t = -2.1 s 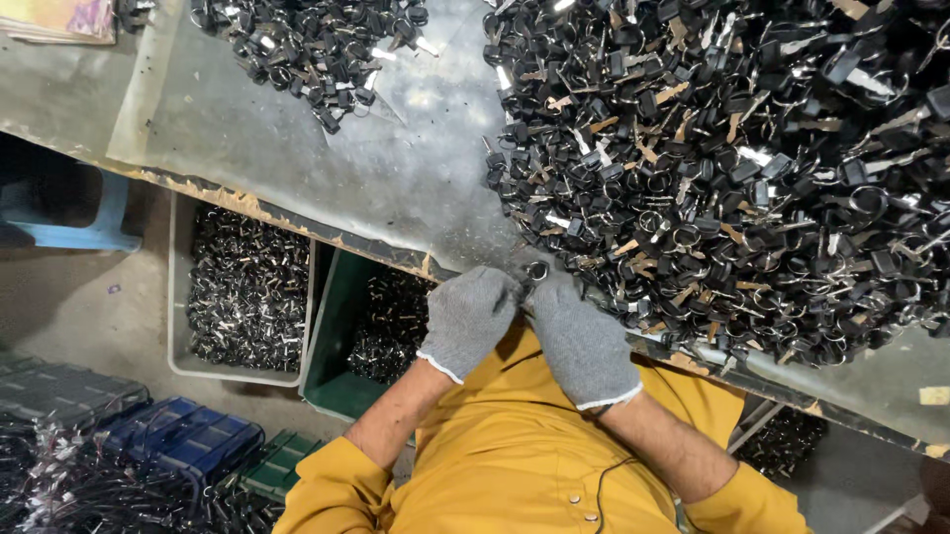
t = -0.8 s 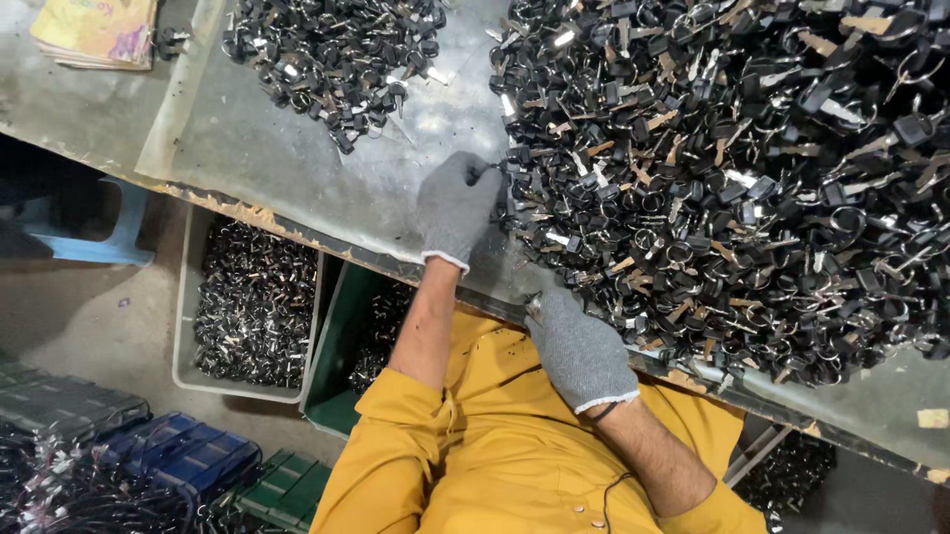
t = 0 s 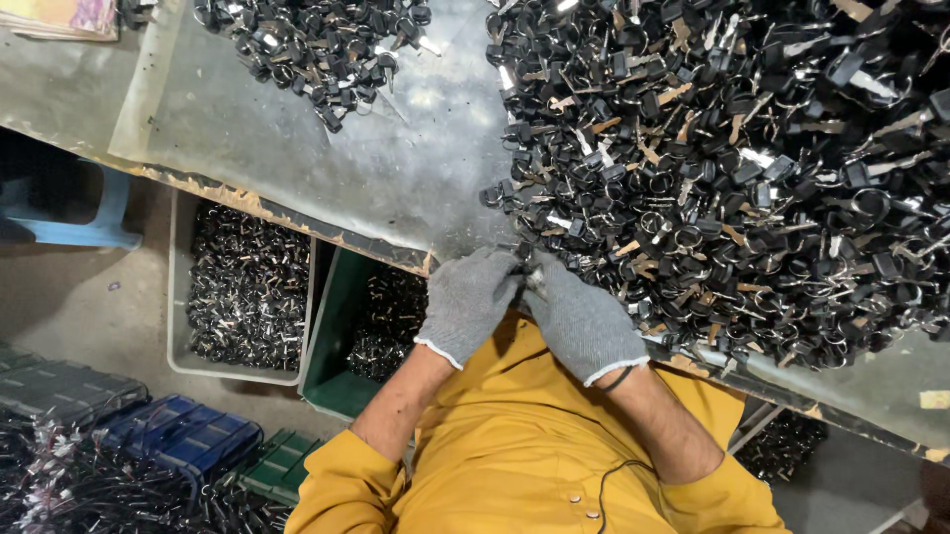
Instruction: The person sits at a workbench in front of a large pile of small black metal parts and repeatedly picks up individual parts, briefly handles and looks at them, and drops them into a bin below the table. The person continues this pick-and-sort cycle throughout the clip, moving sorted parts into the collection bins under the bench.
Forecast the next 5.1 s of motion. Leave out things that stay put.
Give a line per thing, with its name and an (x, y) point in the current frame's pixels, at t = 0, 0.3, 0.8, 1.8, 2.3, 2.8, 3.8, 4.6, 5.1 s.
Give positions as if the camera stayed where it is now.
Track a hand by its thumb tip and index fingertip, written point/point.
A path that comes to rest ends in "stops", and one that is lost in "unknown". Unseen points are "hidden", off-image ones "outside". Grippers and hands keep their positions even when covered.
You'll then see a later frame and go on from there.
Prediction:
black-headed keys on a ring: (522, 260) (520, 263) (524, 269) (523, 271) (524, 275) (528, 274) (527, 272) (518, 297) (518, 279)
small metal hand tool: (533, 277) (531, 279) (538, 295) hidden hidden (529, 293) (533, 288) (528, 319) (539, 301)
left hand: (515, 281)/(514, 265) (514, 283)/(519, 273) (515, 287)/(516, 256) (509, 291)/(525, 271) (510, 295)/(521, 271) (511, 294)/(513, 284) (513, 292)/(502, 296) (504, 297)/(527, 277) (510, 282)/(510, 255)
right hand: (532, 297)/(545, 261) (542, 292)/(551, 280) (542, 311)/(556, 282) (532, 295)/(544, 278) (546, 305)/(555, 281) (530, 307)/(555, 261) (545, 296)/(548, 263) (531, 336)/(541, 320) (538, 320)/(550, 270)

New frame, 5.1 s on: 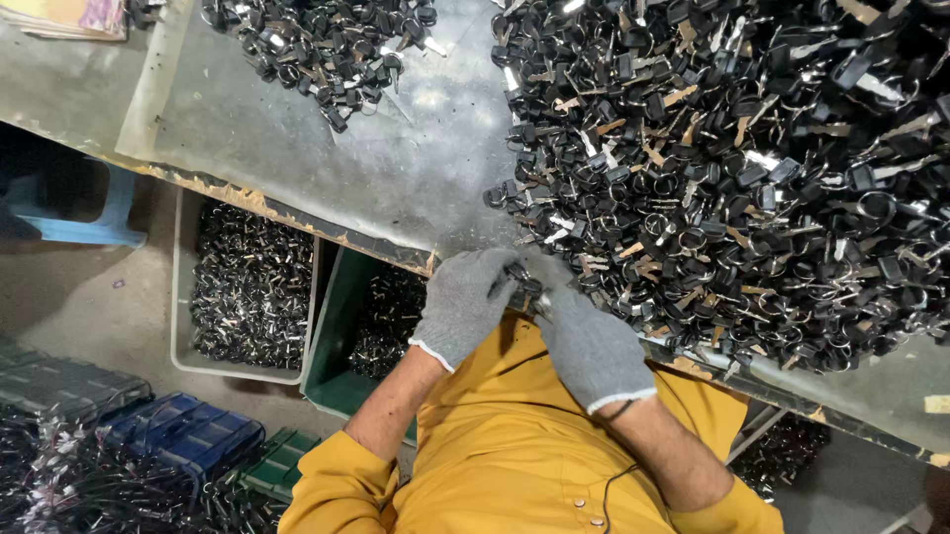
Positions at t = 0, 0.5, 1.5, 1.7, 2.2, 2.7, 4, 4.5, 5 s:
black-headed keys on a ring: (497, 196) (497, 196) (497, 196) (497, 196) (498, 200) (520, 266) (522, 264) (518, 259) (519, 271)
small metal hand tool: (542, 301) (536, 297) (524, 289) (531, 286) (534, 287) (543, 287) (530, 273) (534, 268) (531, 275)
left hand: (513, 281)/(514, 255) (506, 290)/(512, 276) (509, 292)/(503, 290) (513, 290)/(504, 292) (494, 200)/(481, 186) (514, 274)/(512, 229) (508, 276)/(511, 258) (505, 279)/(511, 252) (506, 286)/(509, 265)
right hand: (541, 320)/(553, 270) (538, 290)/(548, 266) (532, 300)/(537, 296) (539, 293)/(551, 262) (529, 305)/(541, 268) (538, 309)/(553, 259) (542, 286)/(552, 279) (529, 297)/(547, 289) (530, 291)/(546, 281)

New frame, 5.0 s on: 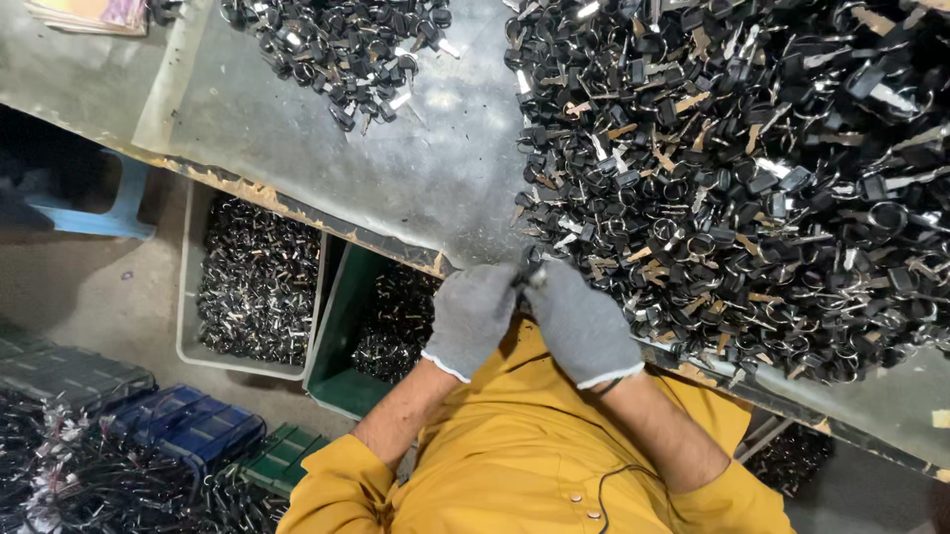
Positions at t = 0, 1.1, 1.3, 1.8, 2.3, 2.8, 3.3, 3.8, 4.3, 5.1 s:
black-headed keys on a ring: hidden hidden hidden hidden hidden hidden hidden hidden (531, 205) (534, 263)
small metal hand tool: (537, 277) (540, 283) (550, 299) (550, 289) (547, 280) (548, 286) (549, 292) (545, 287) (541, 284) (550, 286)
left hand: (512, 287)/(516, 266) (523, 302)/(515, 306) (520, 311)/(529, 296) (522, 278)/(510, 259) (518, 283)/(520, 269) (516, 284)/(524, 258) (523, 285)/(513, 286) (526, 294)/(512, 301) (518, 218)/(522, 196) (516, 284)/(520, 278)
right hand: (536, 293)/(552, 284) (543, 298)/(556, 262) (545, 316)/(558, 262) (545, 305)/(564, 281) (544, 296)/(558, 291) (544, 297)/(562, 281) (552, 310)/(565, 271) (552, 296)/(565, 270) (539, 306)/(554, 265) (543, 295)/(553, 285)

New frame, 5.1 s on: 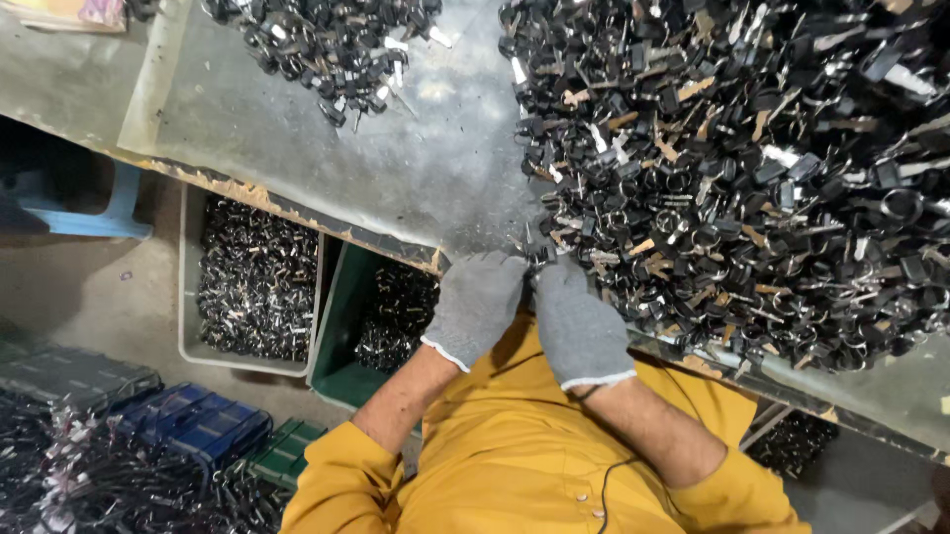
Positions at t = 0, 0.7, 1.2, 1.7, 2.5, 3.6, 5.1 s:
left hand: (515, 277)/(519, 271) (525, 278)/(513, 276) (516, 281)/(512, 282) (516, 288)/(513, 286) (527, 267)/(514, 245) (517, 272)/(519, 264) (522, 278)/(513, 275)

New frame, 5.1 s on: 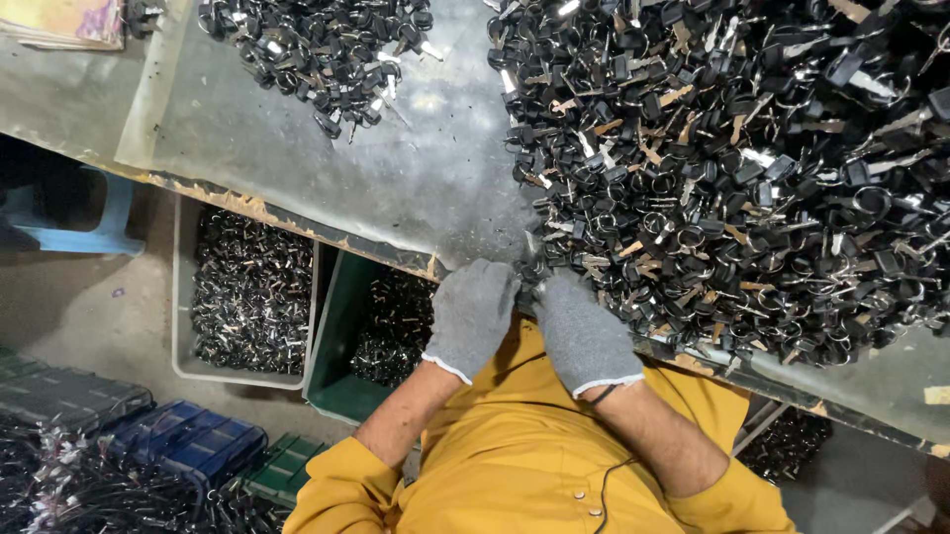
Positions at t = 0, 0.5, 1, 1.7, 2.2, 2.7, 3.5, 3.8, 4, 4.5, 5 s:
black-headed keys on a ring: hidden hidden hidden (528, 274) (562, 267) (530, 276) (533, 277) (537, 275) (536, 279) (529, 273) (552, 278)
small metal hand tool: (539, 289) (537, 284) (536, 279) (547, 310) (547, 302) (546, 292) (549, 287) (550, 284) (543, 292) (525, 314) (547, 303)
left hand: (514, 283)/(506, 280) (510, 293)/(527, 272) (509, 285)/(517, 270) (526, 288)/(524, 263) (565, 289)/(560, 279) (525, 290)/(520, 236) (519, 297)/(522, 287) (527, 296)/(517, 292) (522, 290)/(519, 288) (532, 275)/(535, 258) (555, 275)/(545, 255)
right hand: (532, 301)/(548, 293) (536, 303)/(544, 301) (541, 298)/(554, 291) (545, 330)/(566, 316) (551, 321)/(564, 313) (539, 315)/(555, 261) (548, 308)/(548, 279) (545, 308)/(556, 284) (547, 299)/(553, 286) (525, 328)/(529, 288) (548, 327)/(566, 309)

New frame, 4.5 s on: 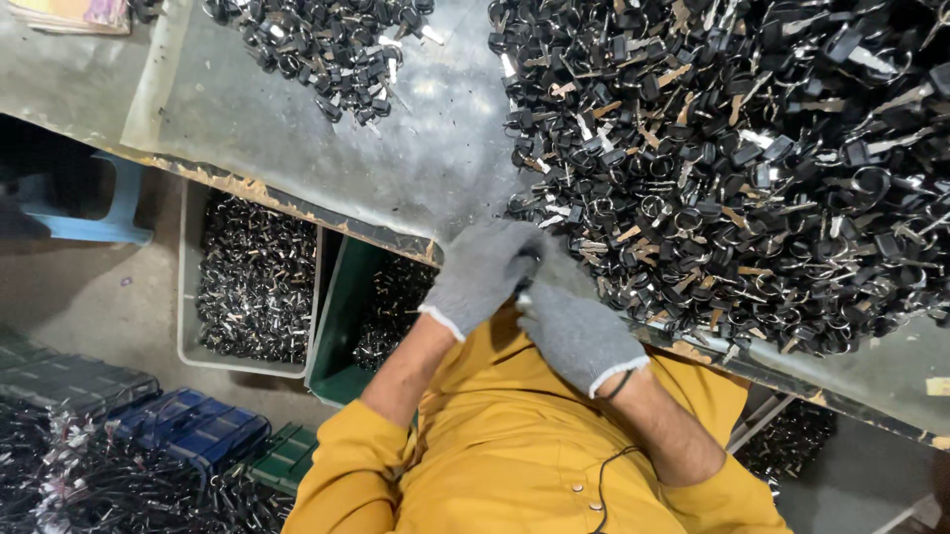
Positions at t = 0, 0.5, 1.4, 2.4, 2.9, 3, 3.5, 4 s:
black-headed keys on a ring: (528, 260) (552, 266) (533, 261) (535, 254) (540, 252) (529, 257) (537, 263) (533, 269)
small metal hand tool: (524, 301) (547, 292) (542, 272) hidden hidden (536, 267) (535, 274) (534, 280)
left hand: (532, 262)/(535, 245) (555, 262)/(545, 242) (518, 274)/(518, 262) (514, 265)/(523, 256) (513, 276)/(538, 253) (512, 272)/(527, 247) (517, 279)/(507, 283) (516, 291)/(513, 289)
right hand: (524, 315)/(529, 275) (548, 316)/(566, 298) (538, 294)/(552, 284) (544, 282)/(561, 261) (538, 280)/(559, 248) (534, 288)/(552, 277) (552, 293)/(558, 287) (540, 289)/(555, 287)

